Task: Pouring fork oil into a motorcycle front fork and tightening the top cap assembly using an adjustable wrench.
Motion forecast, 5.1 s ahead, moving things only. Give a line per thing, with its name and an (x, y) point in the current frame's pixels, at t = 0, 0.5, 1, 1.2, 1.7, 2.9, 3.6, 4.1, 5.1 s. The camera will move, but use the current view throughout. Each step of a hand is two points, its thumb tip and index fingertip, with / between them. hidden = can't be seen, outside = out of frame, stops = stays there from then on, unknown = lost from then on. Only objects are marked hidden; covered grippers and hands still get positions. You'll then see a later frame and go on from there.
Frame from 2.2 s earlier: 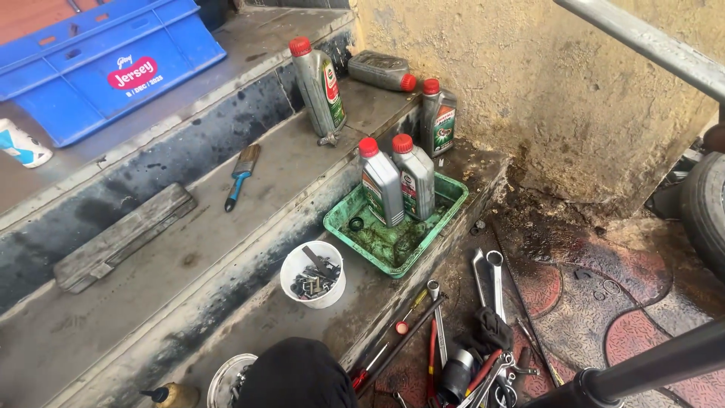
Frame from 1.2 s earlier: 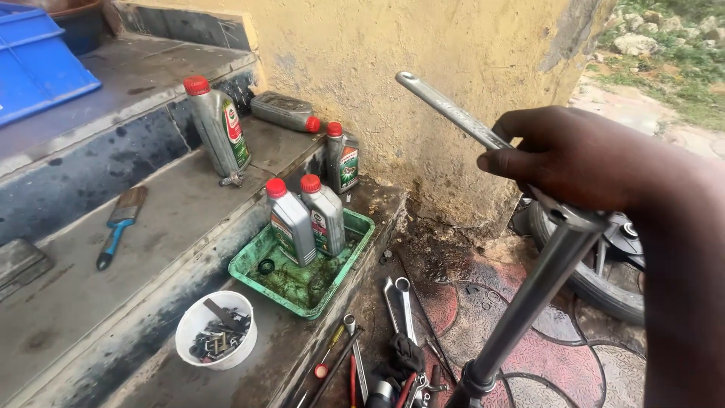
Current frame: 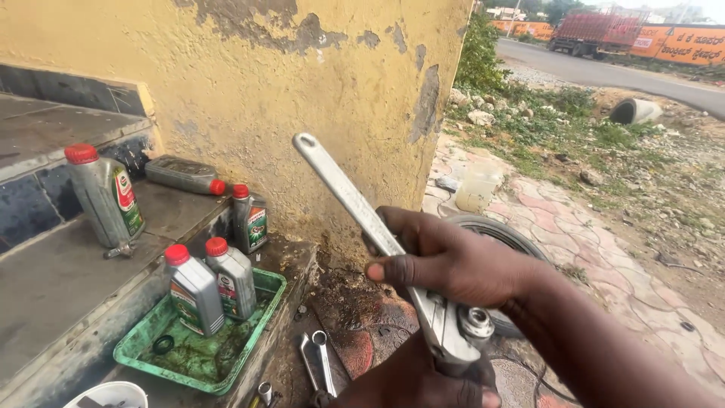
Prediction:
silver adjustable wrench: (391, 252) (373, 263) (417, 252) (469, 211) (477, 230) (512, 261) (533, 272) (585, 355) (611, 362)
motorcycle front fork tube: hidden hidden (434, 377) (422, 357) (423, 352) (451, 362) (444, 360) (432, 345) (423, 352)
right hand: (370, 275)/(376, 267) (360, 267)/(327, 237) (390, 228)/(379, 211) (445, 181)/(450, 161) (464, 217)/(471, 197) (503, 230)/(515, 220) (534, 240)/(538, 237) (639, 354)/(611, 351) (625, 377)/(599, 367)

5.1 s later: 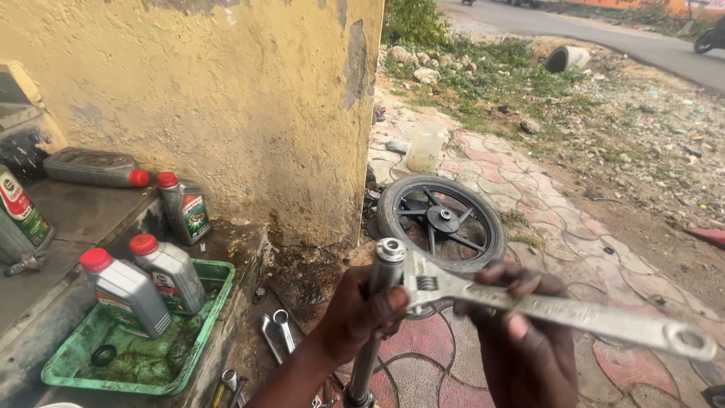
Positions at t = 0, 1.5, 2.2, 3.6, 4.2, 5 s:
silver adjustable wrench: (538, 308) outside outside outside (505, 367) (490, 378)
motorcycle front fork tube: (374, 323) outside outside outside (438, 392) (438, 405)
left hand: (400, 300)/(400, 312) outside outside outside outside outside
right hand: (549, 321)/(529, 314) outside outside outside (511, 365)/(509, 374) (492, 370)/(514, 392)

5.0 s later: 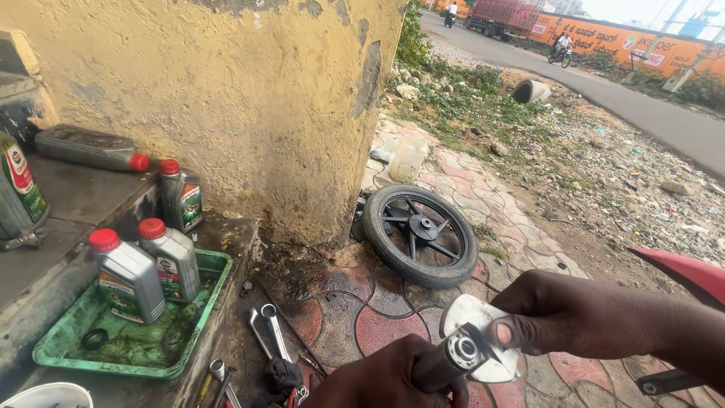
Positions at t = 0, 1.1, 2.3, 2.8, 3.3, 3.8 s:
silver adjustable wrench: (487, 338) (485, 328) (464, 345) (493, 341) (510, 352) (492, 336)
motorcycle front fork tube: (438, 366) (426, 355) (388, 343) (416, 343) (450, 373) (432, 364)
left hand: outside/(447, 405) (431, 400)/(439, 400) (417, 368)/(415, 359) (440, 367)/(446, 365) outside (436, 404)/(438, 404)
right hand: (494, 327)/(503, 353) (492, 327)/(487, 350) (468, 341)/(451, 371) (511, 347)/(494, 346) (533, 345)/(524, 345) (515, 321)/(513, 322)

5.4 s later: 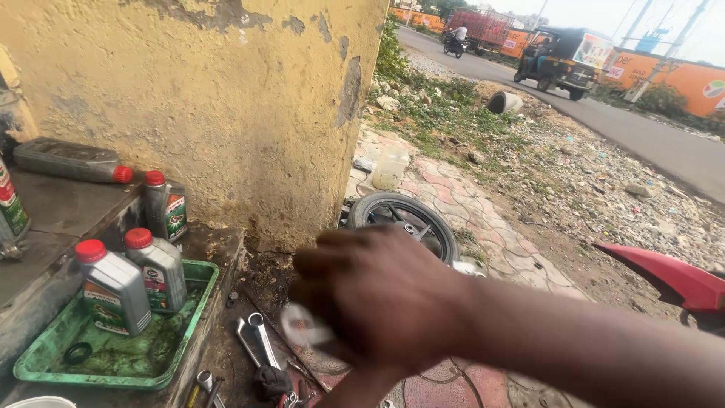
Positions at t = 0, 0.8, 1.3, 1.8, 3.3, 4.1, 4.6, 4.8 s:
silver adjustable wrench: (340, 315) (386, 181) (400, 235) (331, 226) (348, 198) (417, 209) (405, 214) (403, 209)
motorcycle front fork tube: hidden (374, 320) (348, 332) (356, 348) (360, 360) (366, 325) (360, 335) (353, 331)
left hand: (432, 313)/(439, 316) (405, 286)/(412, 286) (381, 246)/(386, 250) (405, 268)/(407, 266) (414, 285)/(411, 287) (402, 286)/(405, 286) (419, 253)/(414, 225) (407, 241)/(403, 232)
right hand: (341, 274)/(354, 263) (348, 151)/(353, 148) (377, 217)/(403, 210) (269, 235)/(270, 226) (302, 190)/(308, 186) (431, 183)/(435, 184) (425, 185)/(429, 186) (437, 174)/(434, 182)

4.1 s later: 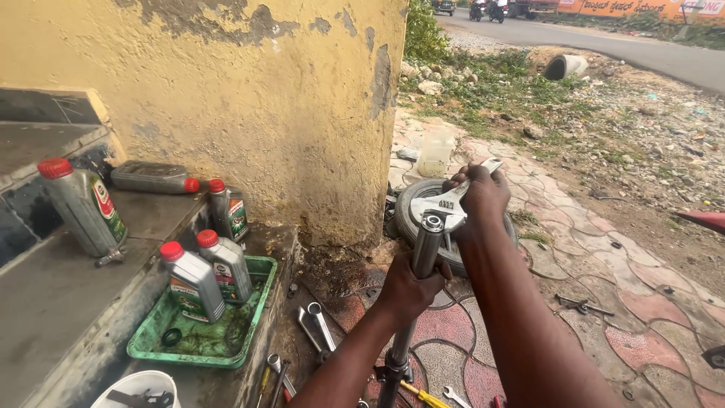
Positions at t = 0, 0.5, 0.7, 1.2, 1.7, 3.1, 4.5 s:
silver adjustable wrench: (455, 196) (444, 201) (440, 196) (453, 181) (454, 195) (455, 192) (577, 230)
motorcycle front fork tube: (408, 317) (398, 328) (393, 324) (383, 316) (381, 325) (379, 320) (492, 236)
left hand: (443, 277)/(446, 276) (454, 242)/(447, 213) (442, 230)/(438, 220) (418, 214)/(421, 221) (409, 208)/(410, 216) (415, 210)/(417, 209) (519, 234)/(514, 242)
right hand: (469, 167)/(473, 167) (462, 169)/(467, 170) (473, 156)/(471, 165) (462, 163)/(464, 160) (462, 170)/(471, 175) (464, 168)/(473, 172) (595, 208)/(596, 211)

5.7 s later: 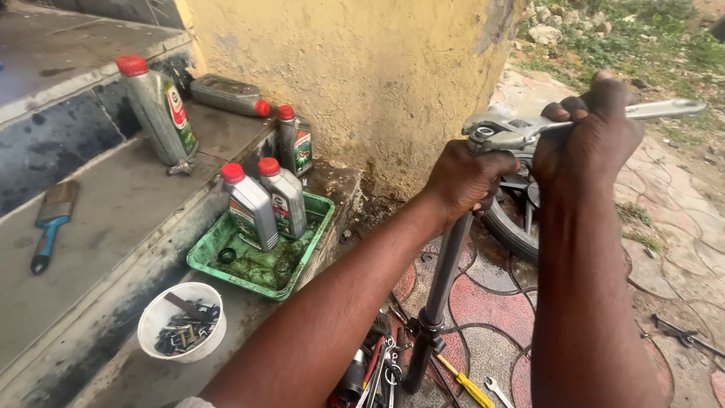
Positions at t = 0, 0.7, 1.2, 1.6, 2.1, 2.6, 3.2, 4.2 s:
silver adjustable wrench: (572, 125) (546, 106) (545, 119) (557, 282) (472, 403) outside outside hidden
motorcycle front fork tube: (445, 270) (438, 265) (432, 269) (436, 287) (439, 279) (444, 281) (452, 284) (525, 303)
left hand: (515, 162)/(508, 168) (495, 143)/(487, 161) (479, 138)/(470, 166) (514, 149)/(494, 181) (521, 164)/(507, 182) unknown
right hand: (599, 75)/(610, 89) (567, 71)/(573, 77) (612, 99)/(602, 108) (592, 245)/(579, 253) outside/(438, 407) outside outside unknown

